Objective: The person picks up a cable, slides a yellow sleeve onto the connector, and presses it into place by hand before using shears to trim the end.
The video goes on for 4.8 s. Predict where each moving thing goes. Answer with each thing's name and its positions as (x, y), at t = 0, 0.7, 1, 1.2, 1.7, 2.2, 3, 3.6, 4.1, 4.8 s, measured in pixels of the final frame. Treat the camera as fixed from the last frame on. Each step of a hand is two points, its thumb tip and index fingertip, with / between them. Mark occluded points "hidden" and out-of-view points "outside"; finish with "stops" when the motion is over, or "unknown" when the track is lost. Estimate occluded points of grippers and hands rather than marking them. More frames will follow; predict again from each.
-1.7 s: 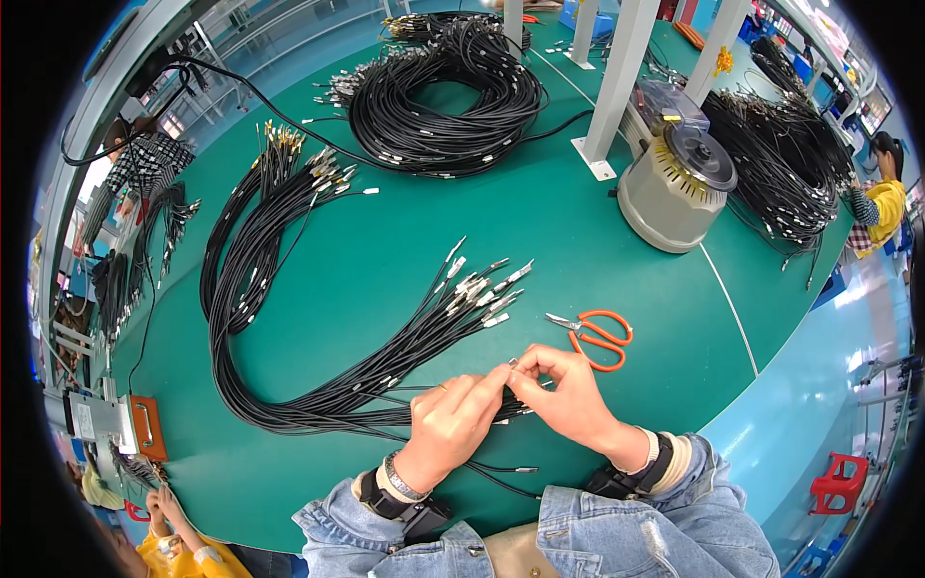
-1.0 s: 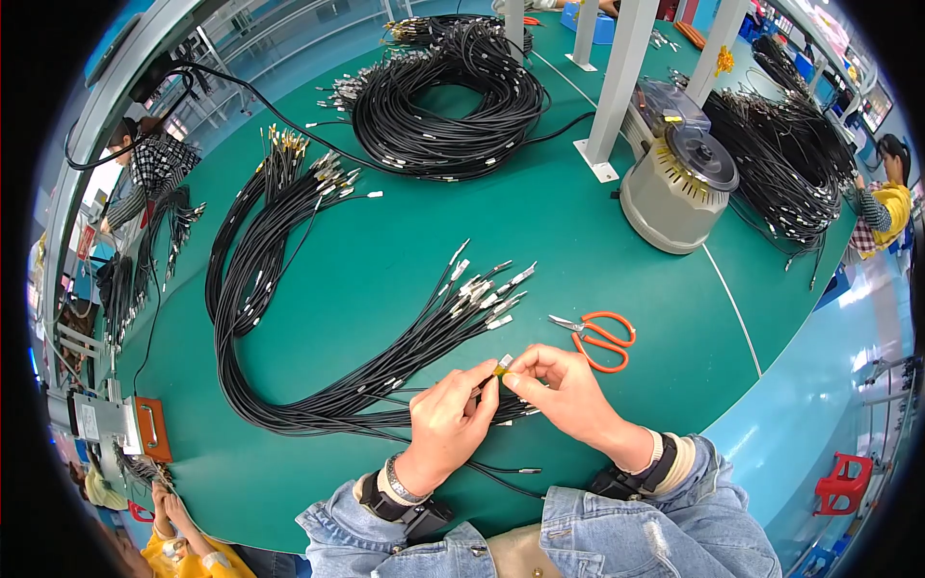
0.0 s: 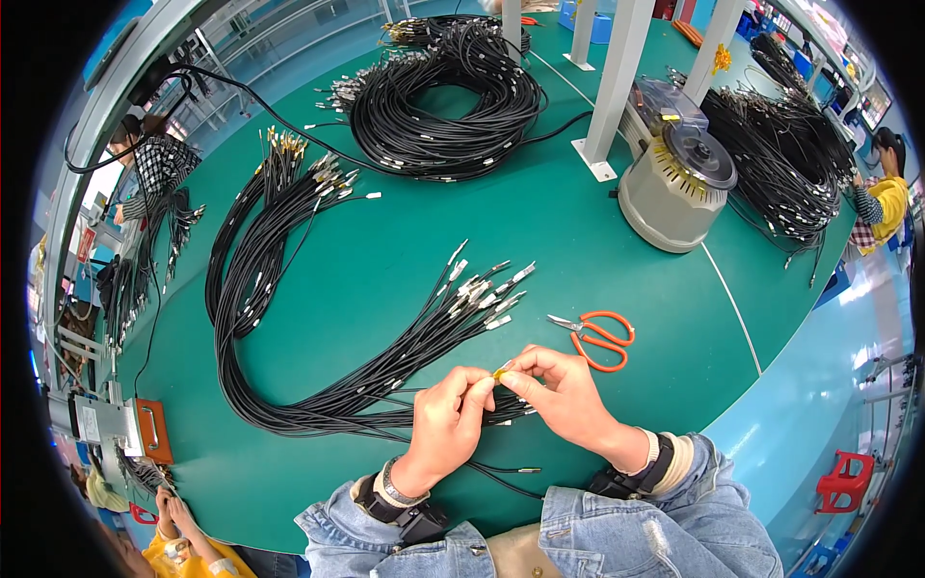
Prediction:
black cable with metal connector: (502, 371) (502, 375) (494, 394) (497, 381) (506, 375) (500, 372) (501, 379) stops
yellow tape sleeve: (499, 374) (496, 381) (493, 396) (494, 384) (504, 376) (509, 368) (506, 376) stops
left hand: (488, 382)/(487, 386) (485, 383)/(493, 404) (484, 393)/(491, 420) (484, 391)/(492, 414) (498, 387)/(494, 373) (481, 390)/(476, 376) (495, 388)/(493, 382) stops
right hand: (507, 381)/(503, 379) (500, 383)/(497, 373) (501, 395)/(496, 387) (508, 379)/(498, 370) (517, 373)/(508, 369) (521, 363)/(515, 361) (516, 373)/(514, 369) (517, 373)/(515, 371) (519, 376)/(516, 372) (517, 384)/(512, 377)

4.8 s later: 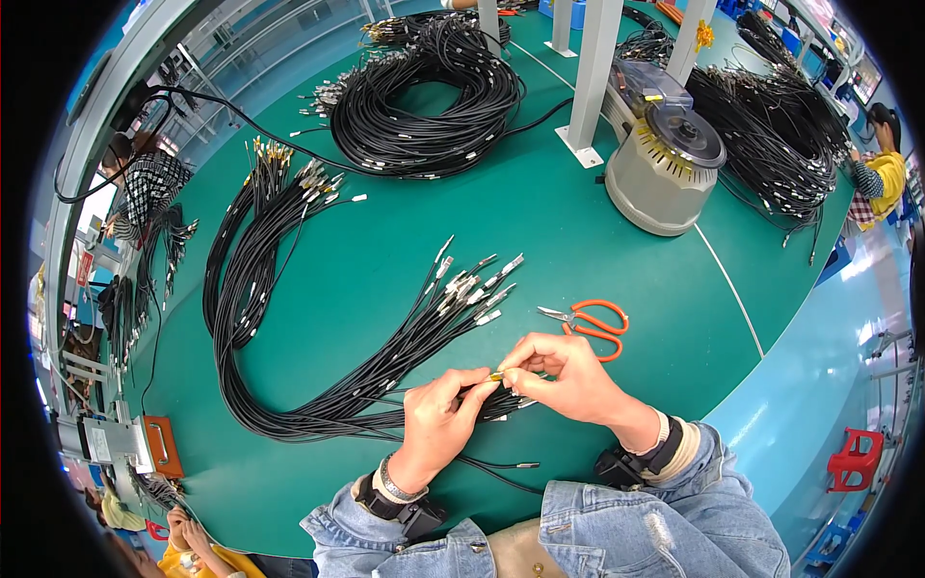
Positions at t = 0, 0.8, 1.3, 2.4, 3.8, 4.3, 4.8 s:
black cable with metal connector: hidden hidden hidden hidden hidden (484, 330) (494, 361)
left hand: (489, 386)/(481, 377) (492, 384)/(485, 370) (496, 386)/(490, 375) (499, 384)/(496, 374) (486, 372)/(483, 366) (463, 345)/(459, 340) (482, 371)/(474, 356)
right hand: (508, 379)/(503, 373) (507, 375)/(506, 381) (507, 378)/(506, 384) (506, 376)/(510, 385) (515, 381)/(518, 383) (524, 346)/(525, 341) (512, 358)/(510, 355)

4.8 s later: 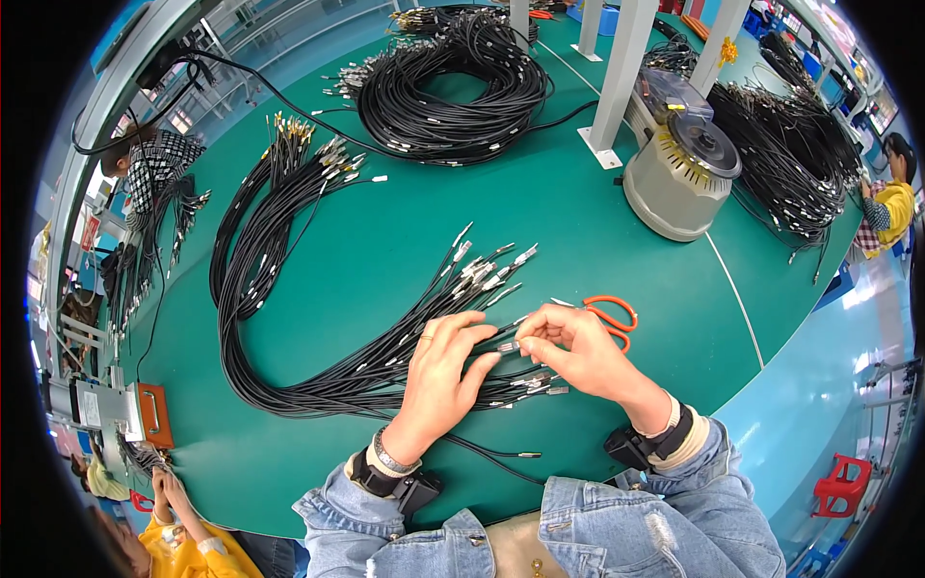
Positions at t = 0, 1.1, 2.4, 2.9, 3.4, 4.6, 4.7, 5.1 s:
black cable with metal connector: (506, 347) (509, 328) stops
black cable with metal connector: hidden (493, 296) (517, 331) (514, 330) (515, 327) (528, 337) stops
yellow tape sleeve: hidden hidden hidden hidden (705, 168) (522, 342) stops
left hand: (492, 356)/(487, 340) (455, 323)/(454, 315) (511, 343)/(507, 338) (504, 343)/(500, 339) (506, 342)/(501, 337) (512, 351)/(507, 346) (512, 352)/(507, 347) (510, 351)/(515, 340)
right hand: (524, 345)/(521, 342) (530, 304)/(529, 296) (560, 306)/(556, 308) (722, 186)/(714, 189) (710, 168)/(705, 182) (525, 352)/(525, 355) stops

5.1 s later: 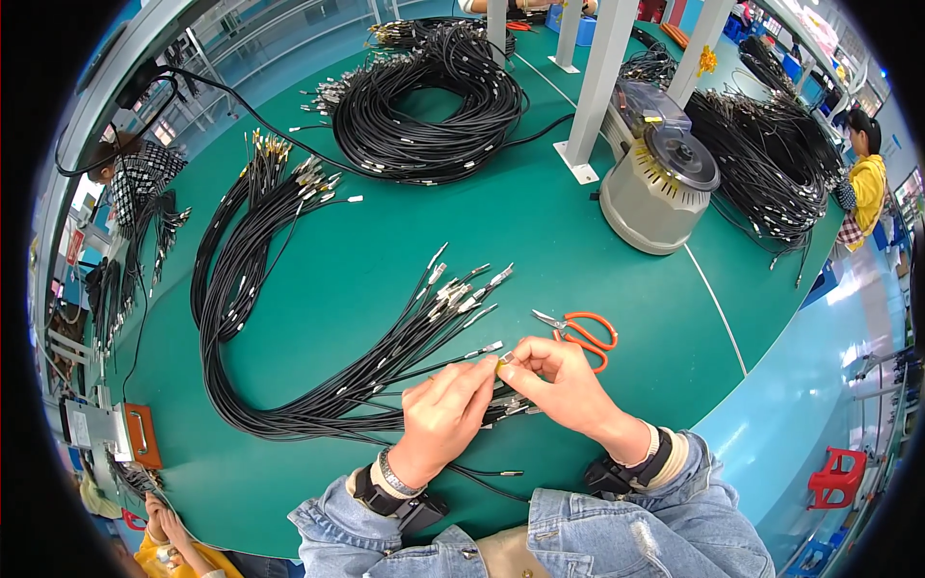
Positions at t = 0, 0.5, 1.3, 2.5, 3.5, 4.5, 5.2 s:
left hand: (488, 373)/(492, 363) (484, 369)/(483, 360) (482, 371)/(480, 373) (497, 381)/(500, 389) (487, 382)/(482, 369) (495, 382)/(490, 370) (496, 382)/(496, 371)

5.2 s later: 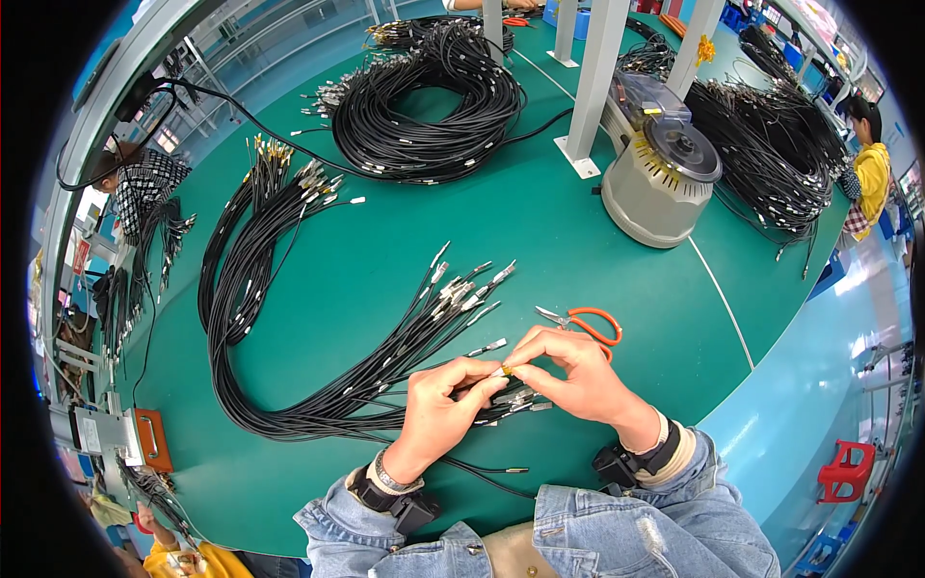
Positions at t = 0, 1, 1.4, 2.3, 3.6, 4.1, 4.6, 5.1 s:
black cable with metal connector: (490, 345) (490, 345) (490, 345) (490, 345) (487, 361) (483, 364) (473, 345) (477, 342)
left hand: (499, 380)/(498, 369) (502, 383)/(501, 370) (503, 381)/(502, 370) (490, 382)/(485, 383) (467, 372)/(458, 367) (470, 376)/(468, 364) (460, 362)/(458, 360) (463, 361)/(460, 356)
right hand: (518, 376)/(510, 368) (515, 373)/(518, 381) (515, 375)/(518, 383) (502, 377)/(499, 375) (511, 359)/(508, 350) (507, 362)/(502, 357) (647, 240)/(637, 234) (675, 179)/(670, 186)

